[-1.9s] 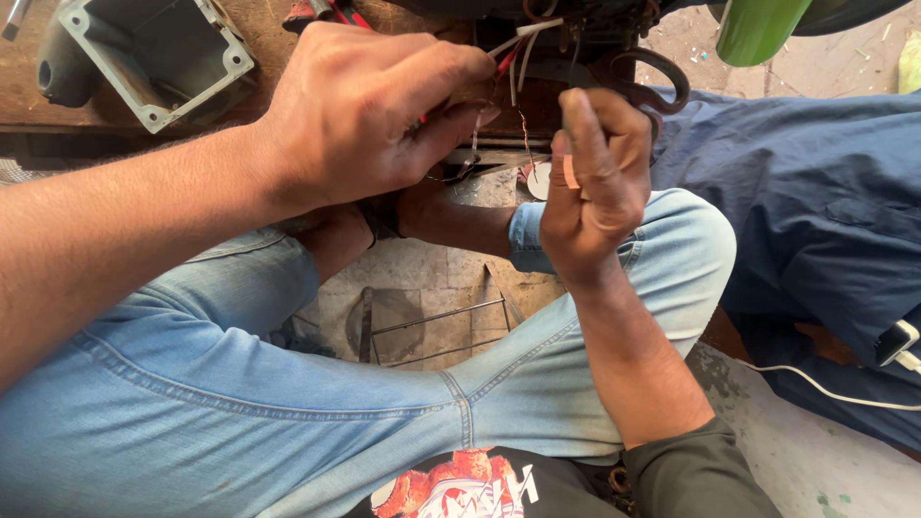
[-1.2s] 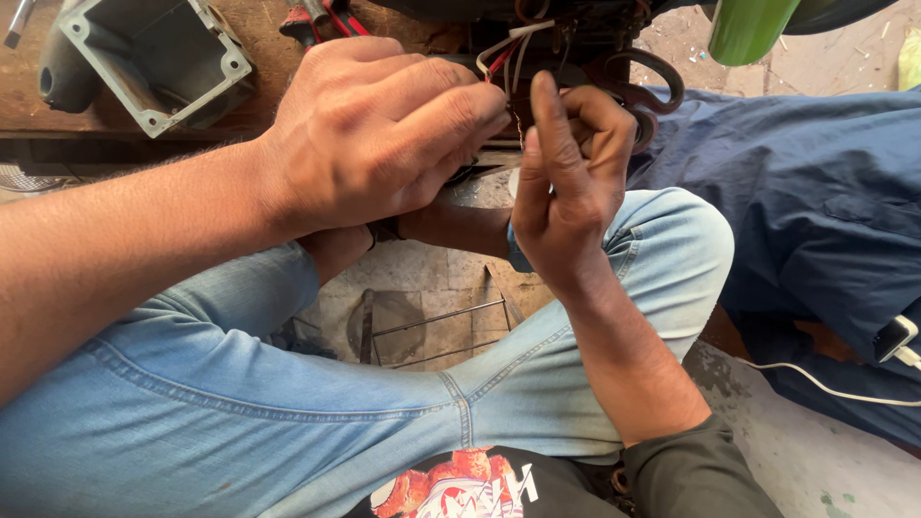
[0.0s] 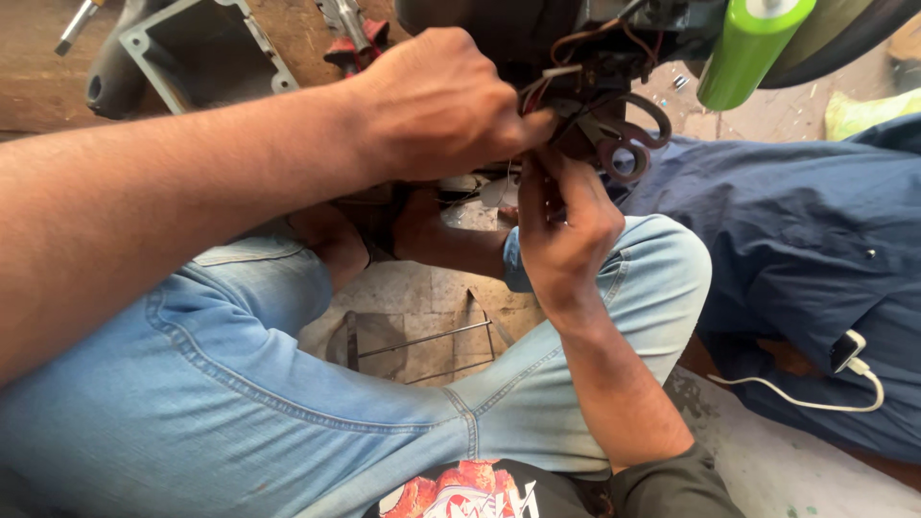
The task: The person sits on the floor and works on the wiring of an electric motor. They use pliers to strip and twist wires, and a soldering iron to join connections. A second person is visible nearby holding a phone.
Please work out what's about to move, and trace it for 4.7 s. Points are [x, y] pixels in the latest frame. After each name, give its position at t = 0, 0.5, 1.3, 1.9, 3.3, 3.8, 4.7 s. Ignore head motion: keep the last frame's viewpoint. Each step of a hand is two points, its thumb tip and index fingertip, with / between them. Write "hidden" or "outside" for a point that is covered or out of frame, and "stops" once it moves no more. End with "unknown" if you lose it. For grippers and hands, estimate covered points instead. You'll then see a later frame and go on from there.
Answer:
motor lead wires with twisted copper ends: [535, 98] [546, 95] [557, 100] [560, 107] [538, 113] [550, 102] [537, 102]
small white capacitor with black lead: [498, 193] [491, 201] [519, 196] hidden [510, 203] [513, 195] [505, 189]
left hand: [498, 126]/[511, 115] [536, 123]/[521, 109] [534, 132]/[544, 107] [502, 134]/[535, 117] [524, 135]/[540, 111] [539, 131]/[546, 116] [503, 126]/[526, 101]
right hand: [530, 165]/[542, 145] [584, 120]/[596, 122] [612, 130]/[621, 126] [616, 116]/[592, 115] [541, 180]/[538, 148] [575, 144]/[597, 127] [588, 128]/[598, 132]

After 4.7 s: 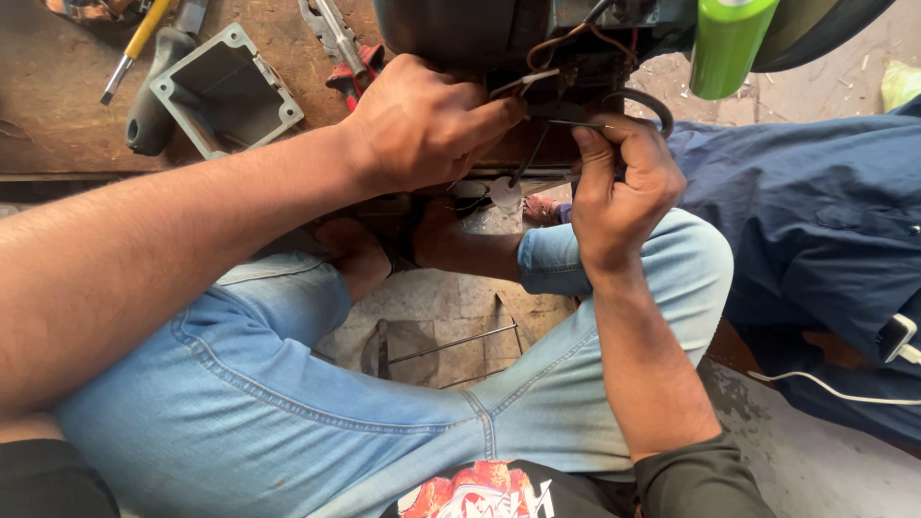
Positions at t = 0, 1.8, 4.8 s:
small white capacitor with black lead: [505, 191] [527, 183] [527, 183]
wooden drawer: [468, 184] [395, 278] [414, 333]
left hand: [498, 130]/[517, 104] outside unknown
right hand: [583, 124]/[593, 127] [378, 355]/[401, 317] [430, 176]/[418, 155]

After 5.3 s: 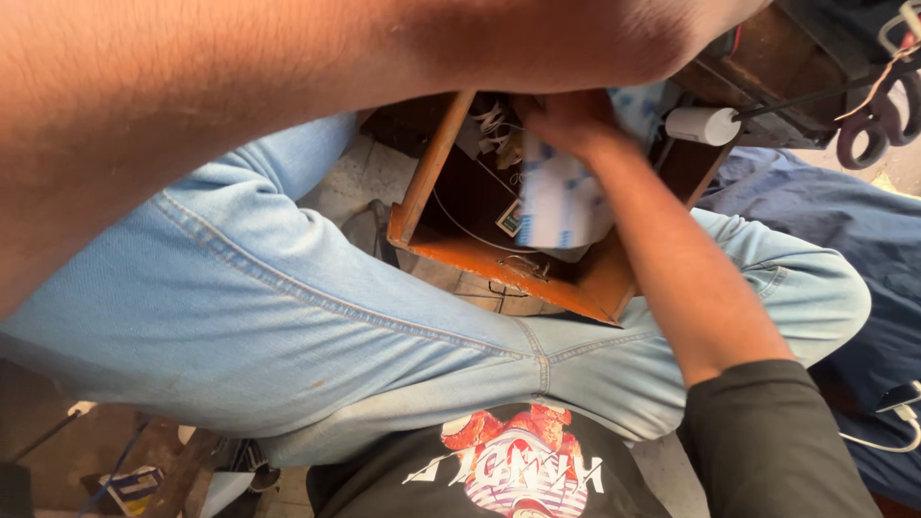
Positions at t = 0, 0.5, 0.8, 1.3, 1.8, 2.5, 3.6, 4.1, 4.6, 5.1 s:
motor lead wires with twisted copper ends: [889, 65] [889, 65] [889, 65] [889, 65] [889, 65] [889, 65] [914, 45] [911, 35] [900, 39] [904, 39]
small white capacitor with black lead: [702, 125] [702, 125] [702, 125] [702, 125] [711, 134] [724, 148] hidden hidden hidden [705, 119]
wooden drawer: [525, 230] [525, 230] [554, 230] [628, 142] [689, 146] stops
white sheet with blue print: [564, 194] [529, 199] [583, 145] [583, 145] hidden hidden hidden hidden hidden hidden
white insulating sleeve: hidden hidden hidden hidden hidden hidden [883, 193] [895, 148] [915, 110] [908, 82]
right hand: [510, 125]/[516, 58] [512, 79]/[530, 62] [543, 121]/[544, 75] [831, 203]/[829, 183] [920, 121]/[895, 115] [850, 170]/[867, 161] [878, 194]/[894, 194] [887, 143]/[912, 140] [895, 121]/outside outside/[900, 107]

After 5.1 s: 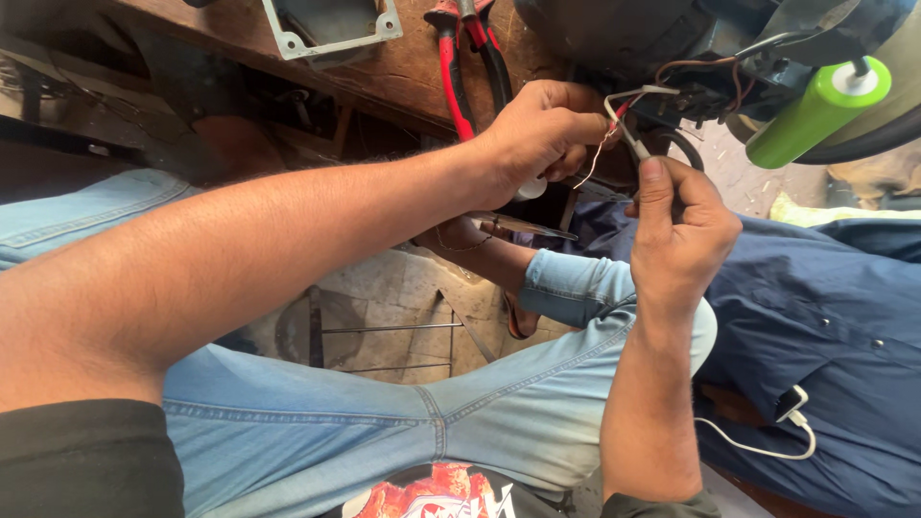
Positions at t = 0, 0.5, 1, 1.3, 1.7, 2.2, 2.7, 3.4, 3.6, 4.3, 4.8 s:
motor lead wires with twisted copper ends: [619, 118] [625, 112] [626, 112] [623, 113] [625, 113] [615, 119] [601, 120] [597, 120] stops
small white capacitor with black lead: [531, 187] [532, 194] [524, 193] [511, 185] [512, 187] [524, 191] [531, 190] [552, 198] [553, 197] [566, 201] [547, 203]
white insulating sleeve: [638, 148] [634, 150] [629, 152] [629, 157] [621, 145] [623, 148] [614, 139] [617, 145] [615, 162] [630, 129] [625, 139]
left hand: [616, 128]/[612, 137] [635, 126]/[631, 128] [614, 118]/[613, 120] [609, 120]/[609, 125] [610, 115]/[608, 112] [605, 137]/[604, 136] [594, 133]/[593, 139] [624, 155]/[627, 140] [633, 139]/[624, 140] [636, 151]/[615, 169] [612, 155]/[598, 156]
right hand: [650, 160]/[644, 166] [637, 157]/[645, 161] [623, 153]/[635, 159] [624, 160]/[633, 149] [614, 154]/[624, 150] [614, 165]/[629, 153] [619, 158]/[607, 153] [611, 178]/[593, 175] [605, 186]/[597, 178] [615, 193]/[621, 187] [612, 190]/[618, 168]

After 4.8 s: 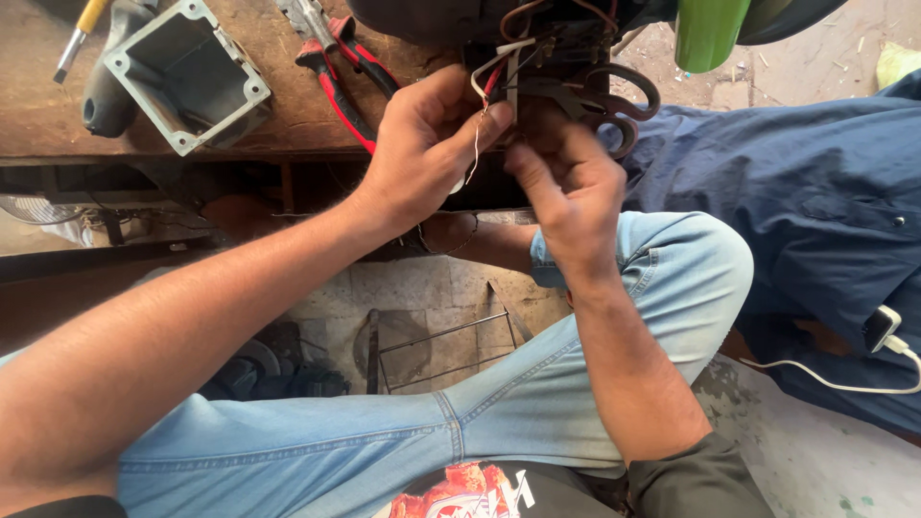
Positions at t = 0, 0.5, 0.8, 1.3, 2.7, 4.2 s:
motor lead wires with twisted copper ends: [492, 79] [489, 77] [500, 62] [515, 62] [514, 45] [513, 48]
small white capacitor with black lead: [456, 184] [478, 175] stops
left hand: [503, 111]/[495, 117] [464, 153]/[465, 96] [522, 130]/[541, 96] [474, 216]/[482, 143] [479, 73]/[491, 51] [470, 76]/[482, 57]
right hand: [521, 148]/[524, 121] [550, 124]/[558, 112] [547, 137]/[551, 120] [540, 129]/[547, 115] [547, 70]/[565, 61] [561, 58]/[574, 56]

